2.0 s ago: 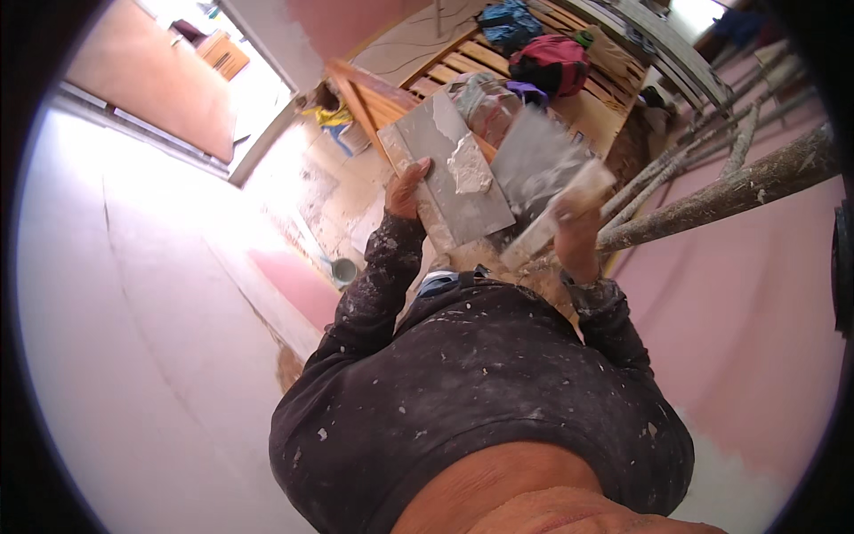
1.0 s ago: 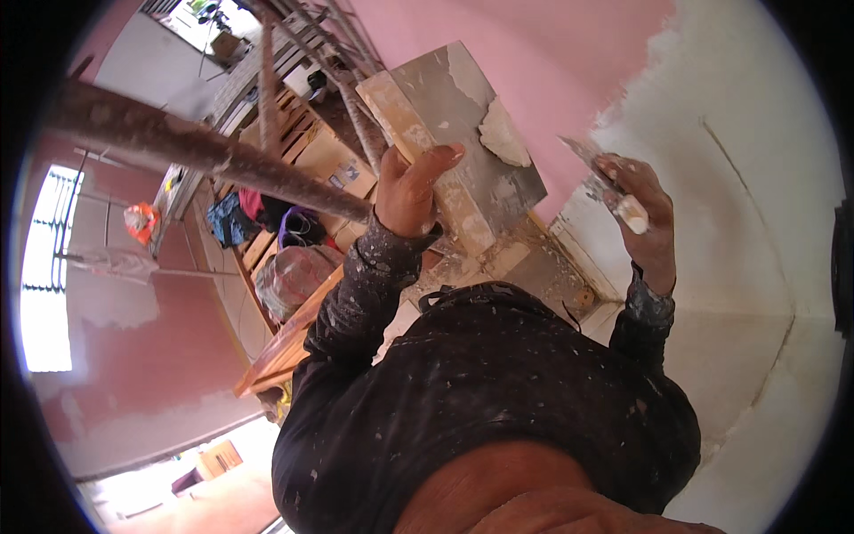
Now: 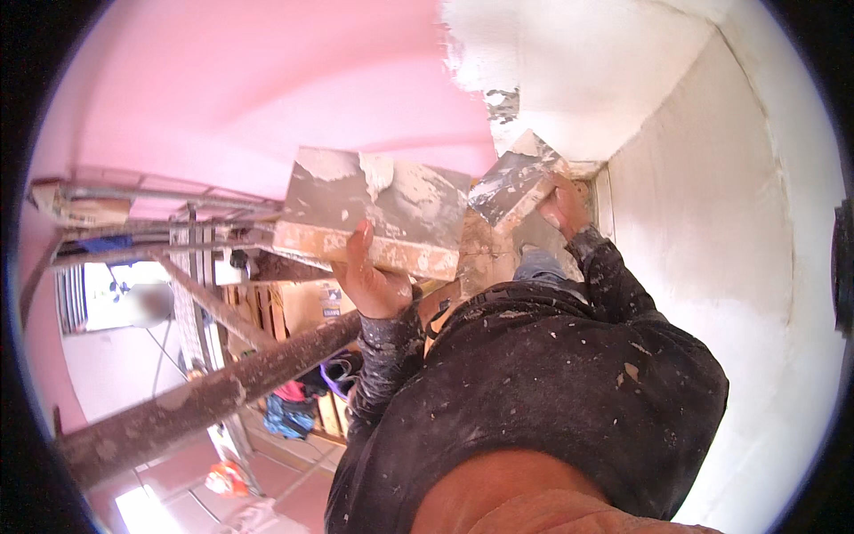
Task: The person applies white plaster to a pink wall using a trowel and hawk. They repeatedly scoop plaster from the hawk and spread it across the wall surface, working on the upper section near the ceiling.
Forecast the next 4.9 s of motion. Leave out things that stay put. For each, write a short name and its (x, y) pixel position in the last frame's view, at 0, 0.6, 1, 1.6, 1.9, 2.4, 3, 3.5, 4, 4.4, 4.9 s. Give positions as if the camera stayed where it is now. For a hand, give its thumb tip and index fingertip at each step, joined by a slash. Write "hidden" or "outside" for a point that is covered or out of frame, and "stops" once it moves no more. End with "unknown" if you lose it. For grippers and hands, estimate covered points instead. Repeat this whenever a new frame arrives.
wide steel plastering blade with wooden grip: (374, 211) (381, 234) (377, 245) (380, 247) (384, 246) stops
narrow steel plastering trowel with wooden grip: (518, 182) (480, 153) (437, 115) (468, 118) (463, 128) (431, 125) (443, 124) (418, 109) (441, 104) (461, 97) (463, 110)
left hand: (361, 232)/(356, 219) (366, 249)/(368, 235) (364, 258)/(361, 245) (364, 261)/(367, 250) (367, 257)/(369, 246) (366, 259)/(364, 244) (368, 257)/(366, 238) stops
right hand: (546, 173)/(536, 170) (492, 159)/(496, 142) (434, 115)/(441, 115) (466, 113)/(470, 113) (458, 127)/(471, 123) (422, 128)/(434, 126) (441, 121)/(449, 125) (418, 107)/(429, 108) (438, 101)/(450, 101) (459, 88)/(464, 87) (466, 98)/(464, 103)

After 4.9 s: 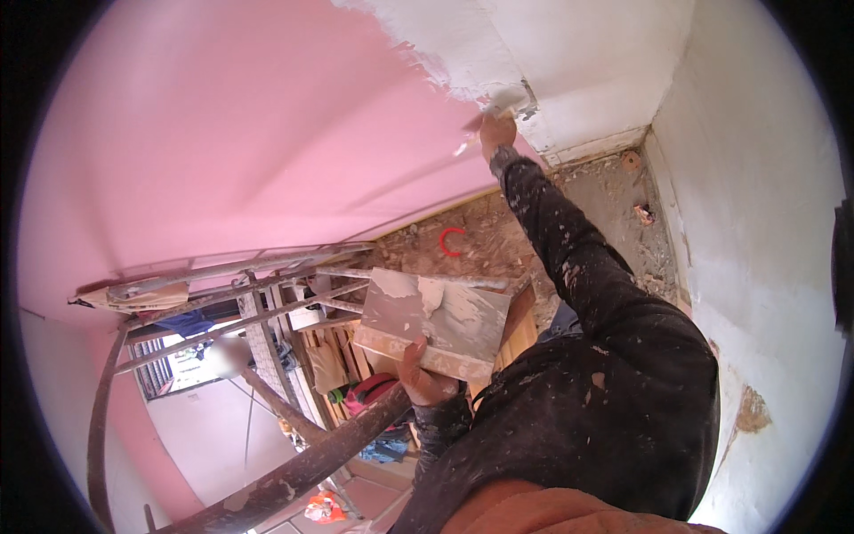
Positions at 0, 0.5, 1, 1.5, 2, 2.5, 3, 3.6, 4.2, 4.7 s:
wide steel plastering blade with wooden grip: (434, 323) (442, 312) (403, 294) (348, 255) (397, 273) (403, 292) (405, 301) (407, 308) (415, 302) (423, 268)
narrow steel plastering trowel with wooden grip: (482, 128) (482, 201) (502, 161) (483, 186) (533, 162) (527, 119) (473, 133) (493, 118) (463, 128) (518, 172)
left hand: (417, 342)/(417, 316) (426, 331)/(424, 306) (388, 314)/(389, 286) (347, 265)/(342, 238) (384, 301)/(368, 281) (398, 316)/(380, 303) (394, 320)/(380, 306) (388, 326)/(382, 299) (407, 324)/(404, 299) (399, 289)/(398, 267)
right hand: (479, 115)/(479, 120) (494, 221)/(449, 191) (561, 183)/(493, 179) (524, 229)/(467, 211) (533, 170)/(536, 163) (511, 132)/(537, 126) (456, 150)/(479, 141) (498, 110)/(502, 112) (468, 131)/(468, 123) (552, 195)/(498, 187)

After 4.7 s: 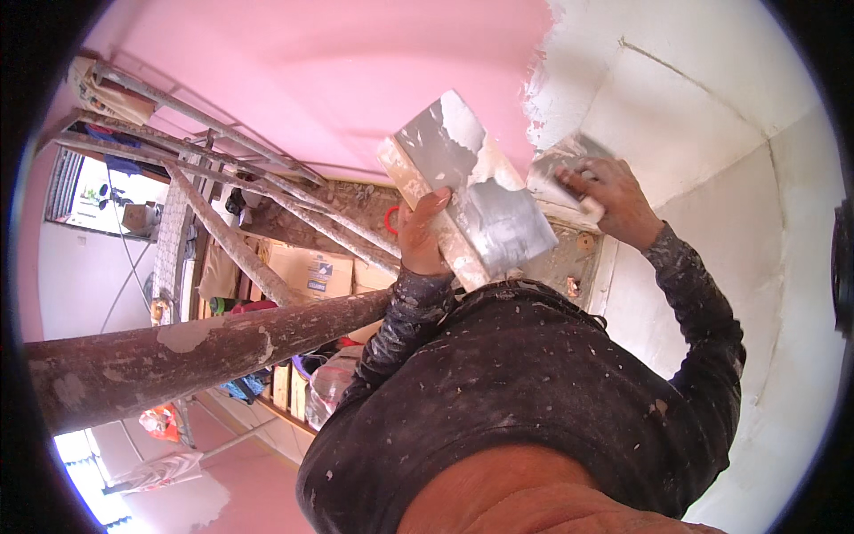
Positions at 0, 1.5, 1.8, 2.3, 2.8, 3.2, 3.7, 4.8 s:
wide steel plastering blade with wooden grip: (467, 191) (401, 222) (399, 228) (400, 225) (404, 225) (410, 218) (425, 211) (425, 216)
narrow steel plastering trowel with wooden grip: (571, 174) (541, 157) (530, 144) (508, 159) (518, 132) (522, 102) (525, 132) (505, 143)
left hand: (438, 195)/(442, 180) (394, 233)/(370, 218) (394, 241)/(374, 225) (393, 245)/(377, 225) (397, 234)/(373, 211) (400, 234)/(377, 204) (416, 226)/(392, 193) (417, 229)/(402, 202)
right hand: (578, 203)/(556, 173) (526, 158)/(546, 165) (513, 138)/(532, 148) (513, 154)/(512, 157) (536, 123)/(537, 129) (533, 97)/(538, 99) (527, 125)/(528, 128) (504, 136)/(503, 139)

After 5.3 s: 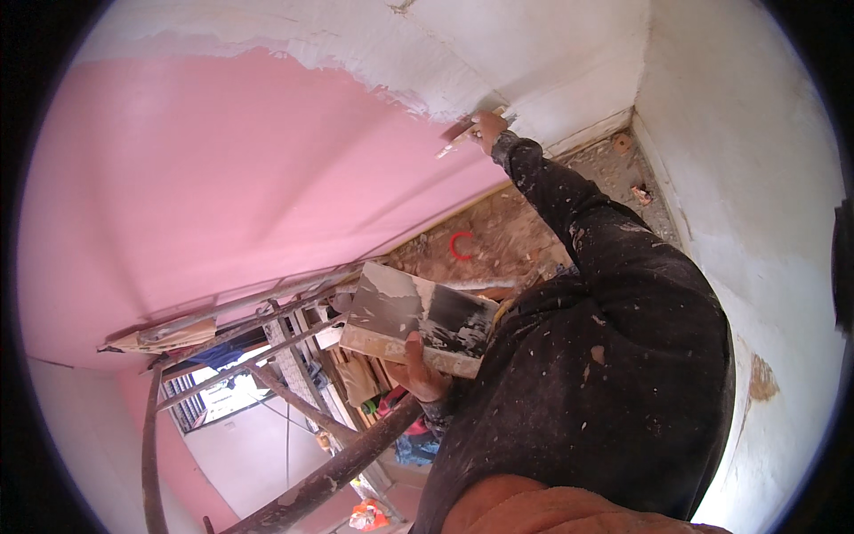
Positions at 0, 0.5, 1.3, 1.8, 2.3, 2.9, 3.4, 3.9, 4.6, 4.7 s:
wide steel plastering blade with wooden grip: (419, 319) (421, 319) (399, 301) (499, 300) (541, 174) (503, 137) (495, 143) (414, 123) (428, 119) (424, 117)
narrow steel plastering trowel with wooden grip: (471, 129) (421, 100) (484, 147) (422, 316) (426, 286) (432, 292) (447, 307) (453, 327) (462, 331) (462, 328)
left hand: (414, 341)/(393, 321) (417, 340)/(393, 319) (416, 320)/(404, 306) (449, 315)/(421, 328) (439, 286)/(419, 276) (449, 311)/(437, 301) (460, 325)/(445, 317) (467, 343)/(451, 337) (478, 350)/(459, 337) (478, 349)/(459, 336)
right hand: (465, 136)/(470, 122) (406, 91)/(414, 86) (502, 149)/(471, 132) (472, 255)/(455, 242) (548, 126)/(528, 135) (503, 141)/(508, 129) (493, 134)/(490, 135) (413, 106)/(426, 99) (424, 119)/(430, 111) (420, 114)/(427, 105)

